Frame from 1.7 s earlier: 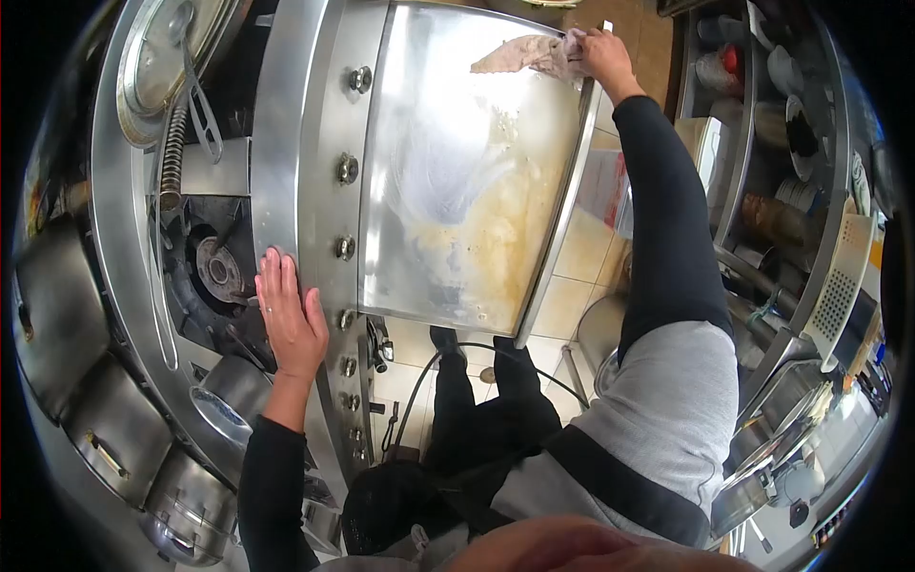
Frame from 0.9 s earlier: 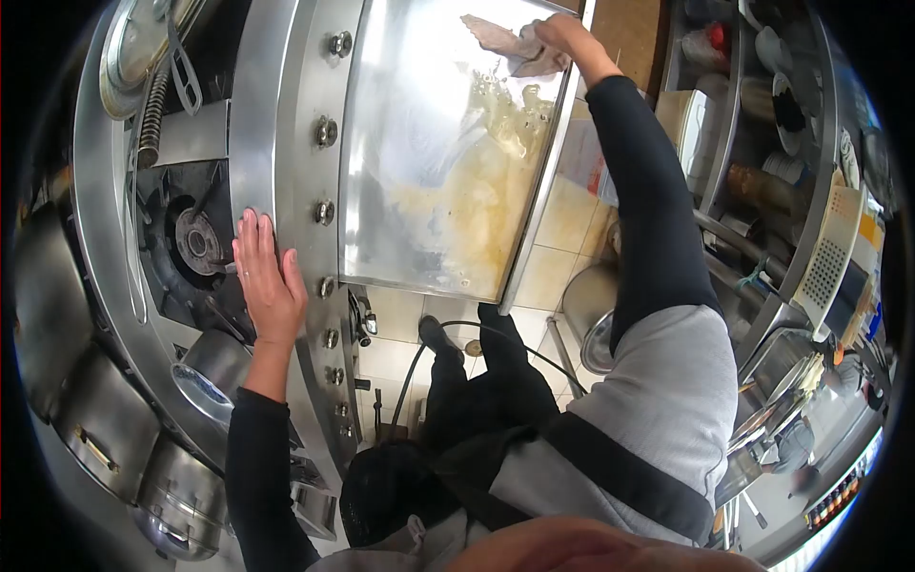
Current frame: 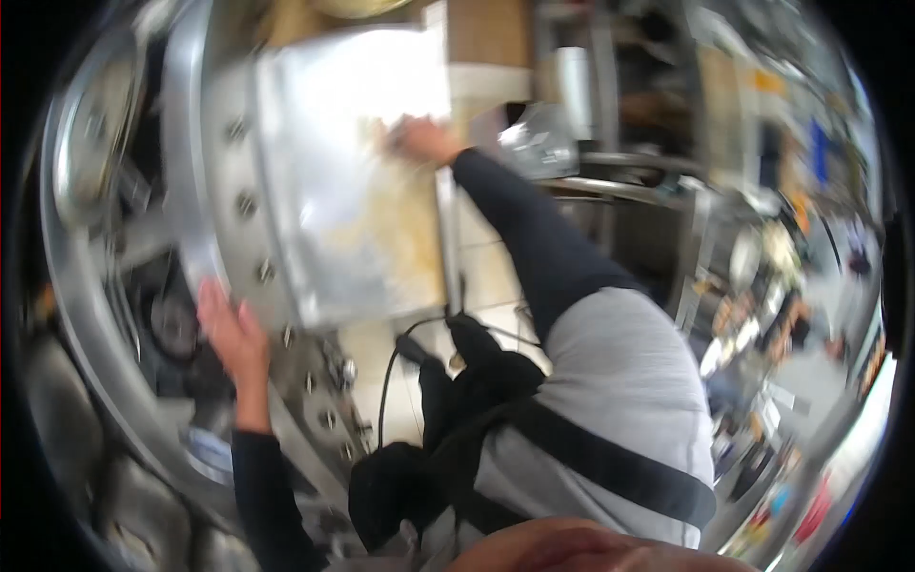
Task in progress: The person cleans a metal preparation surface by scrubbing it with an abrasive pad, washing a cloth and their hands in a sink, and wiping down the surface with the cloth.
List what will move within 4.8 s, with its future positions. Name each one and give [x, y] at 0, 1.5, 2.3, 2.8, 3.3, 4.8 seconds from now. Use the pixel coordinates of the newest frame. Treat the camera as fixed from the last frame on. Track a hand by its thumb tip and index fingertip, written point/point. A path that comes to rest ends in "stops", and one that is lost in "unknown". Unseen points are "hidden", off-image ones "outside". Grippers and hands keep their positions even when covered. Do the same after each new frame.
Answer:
beige cleaning cloth: [392, 139] [397, 145] [342, 149] [403, 133] [404, 204] [326, 205]
right hand: [397, 152]/[401, 146] [420, 166]/[409, 150] [363, 162]/[349, 156] [421, 128]/[422, 118] [426, 203]/[421, 189] [328, 216]/[322, 196]

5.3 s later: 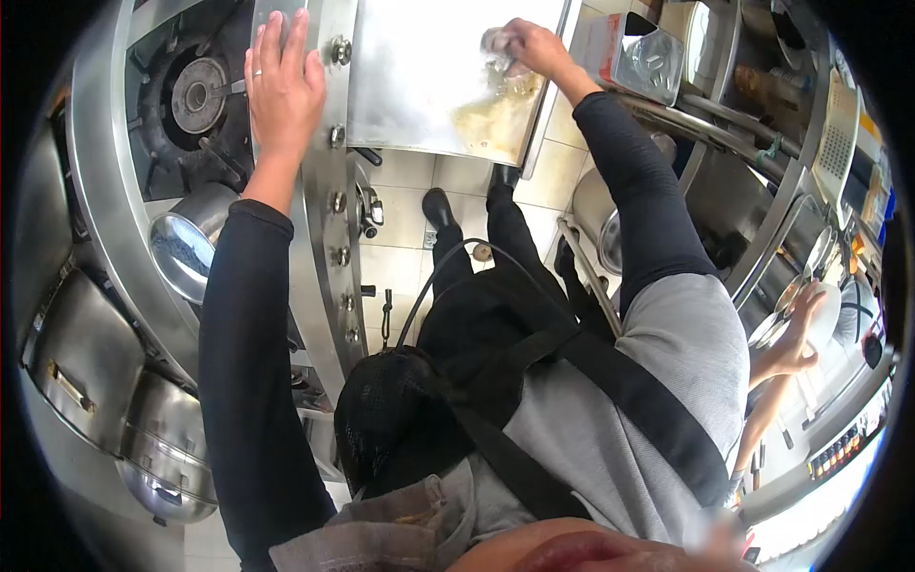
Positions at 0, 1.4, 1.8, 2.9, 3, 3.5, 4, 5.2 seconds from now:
beige cleaning cloth: [502, 50] [521, 38] [508, 55] [475, 61] [469, 40] [487, 62] [504, 89] [474, 102]
right hand: [507, 43]/[510, 34] [528, 46]/[542, 39] [521, 57]/[530, 60] [484, 57]/[488, 45] [465, 50]/[468, 33] [493, 75]/[489, 63] [507, 83]/[513, 73] [466, 114]/[497, 84]

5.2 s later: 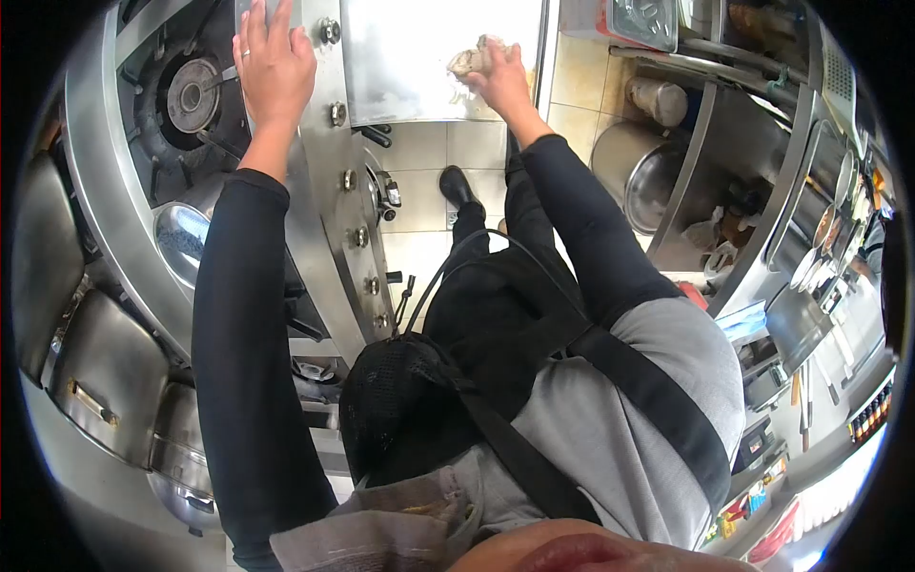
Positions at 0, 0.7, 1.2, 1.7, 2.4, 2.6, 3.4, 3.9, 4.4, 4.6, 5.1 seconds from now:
beige cleaning cloth: [472, 61] [527, 53] [585, 81] [502, 311] [306, 446] [303, 466] [295, 473] [292, 477] [286, 470] stops
left hand: [297, 32]/outside [299, 26]/outside [381, 354]/[358, 343] [417, 432]/[412, 429] [337, 444]/[323, 447] [346, 467]/[334, 466] [284, 490]/[276, 479] [290, 483]/[286, 478] [281, 478]/[277, 473] [294, 475]/[288, 475] [288, 478]/[280, 475]
right hand: [466, 75]/[492, 41] [569, 33]/[528, 30] [599, 65]/[583, 58] [503, 297]/[468, 321] [301, 450]/[298, 446] [290, 468]/[293, 471] [289, 479]/[289, 475] [289, 482]/[285, 479] [286, 470]/[279, 467] stops

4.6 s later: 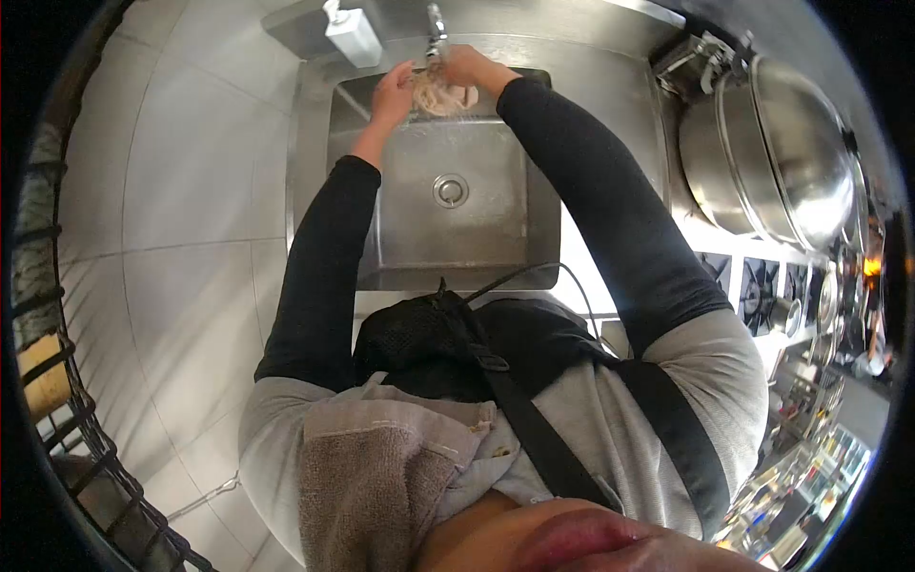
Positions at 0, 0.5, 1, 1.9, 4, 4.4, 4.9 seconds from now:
beige cleaning cloth: [442, 94] [475, 100] [501, 117] [430, 101] [406, 93] [413, 98] [468, 103]
left hand: [410, 81]/[410, 62] [468, 79]/[468, 59] [481, 89]/[483, 70] [429, 59]/[423, 35] [388, 64]/[384, 66] [362, 42]/[373, 38] [432, 59]/[439, 62]
right hand: [437, 79]/[437, 65] [459, 75]/[456, 58] [478, 91]/[477, 86] [435, 99]/[436, 89] [398, 76]/[405, 67] [383, 85]/[391, 77] [437, 79]/[447, 67]

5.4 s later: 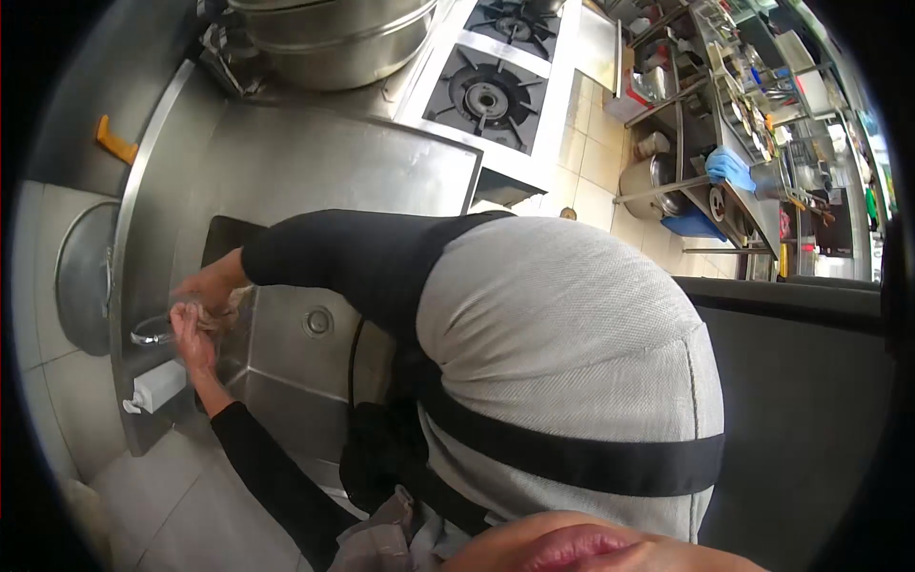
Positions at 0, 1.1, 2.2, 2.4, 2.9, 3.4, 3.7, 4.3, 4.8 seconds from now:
beige cleaning cloth: [219, 310] [210, 324] [217, 318] [230, 313] [277, 331] [309, 287] [349, 251] [499, 125] [539, 117]
left hand: [189, 309]/[186, 299] [195, 315]/[197, 300] [188, 313]/[193, 296] [209, 314]/[216, 304] [253, 312]/[262, 317] [196, 330]/[208, 319] [196, 319]/[182, 332] [454, 213]/[435, 181] [451, 171]/[425, 145]
right hand: [204, 310]/[182, 300] [198, 333]/[198, 319] [208, 325]/[188, 325] [236, 324]/[218, 311] [282, 341]/[285, 338] [320, 310]/[302, 288] [339, 232]/[331, 244] [508, 112]/[489, 115] [551, 104]/[535, 107]

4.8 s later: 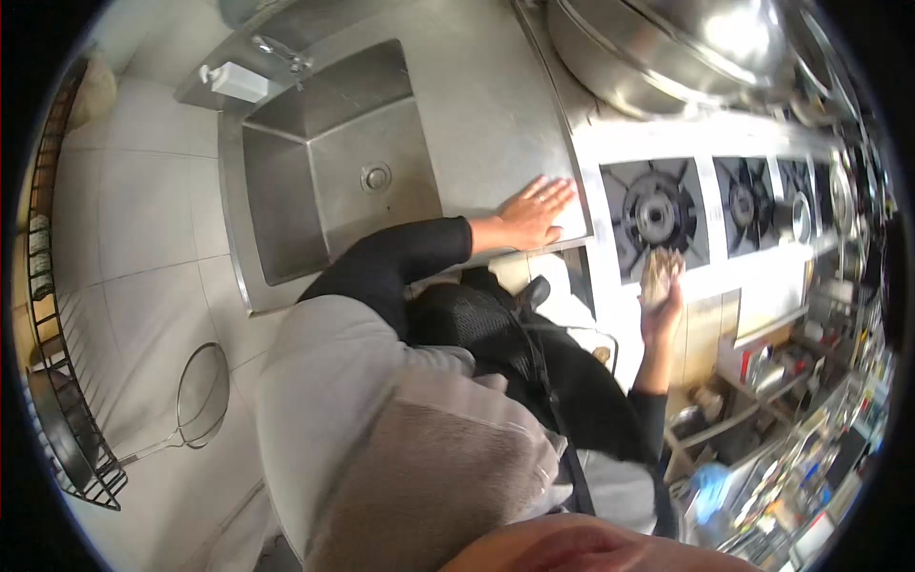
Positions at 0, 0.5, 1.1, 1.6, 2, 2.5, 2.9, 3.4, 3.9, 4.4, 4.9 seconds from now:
beige cleaning cloth: [659, 276] [623, 250] [422, 99] [400, 131] [731, 262] [788, 372] [815, 387] [818, 385] [810, 387] [816, 369] [808, 370]
left hand: [557, 219]/[567, 181] [362, 88]/[357, 79] [406, 84]/[420, 84] [390, 108]/[405, 109] [737, 262]/[734, 250] [798, 365]/[796, 362] [813, 374]/[821, 369] [818, 372]/[815, 365] [818, 381]/[812, 384] [814, 279]/[819, 270] [805, 278]/[813, 273]
right hand: [677, 281]/[668, 267] [641, 236]/[631, 223] [549, 140]/[545, 130] [612, 418]/[614, 417] [647, 448]/[642, 451] [788, 382]/[789, 373] [814, 385]/[815, 384] [828, 397]/[825, 398] [814, 393]/[811, 380] [818, 375]/[820, 363] [812, 376]/[812, 367]

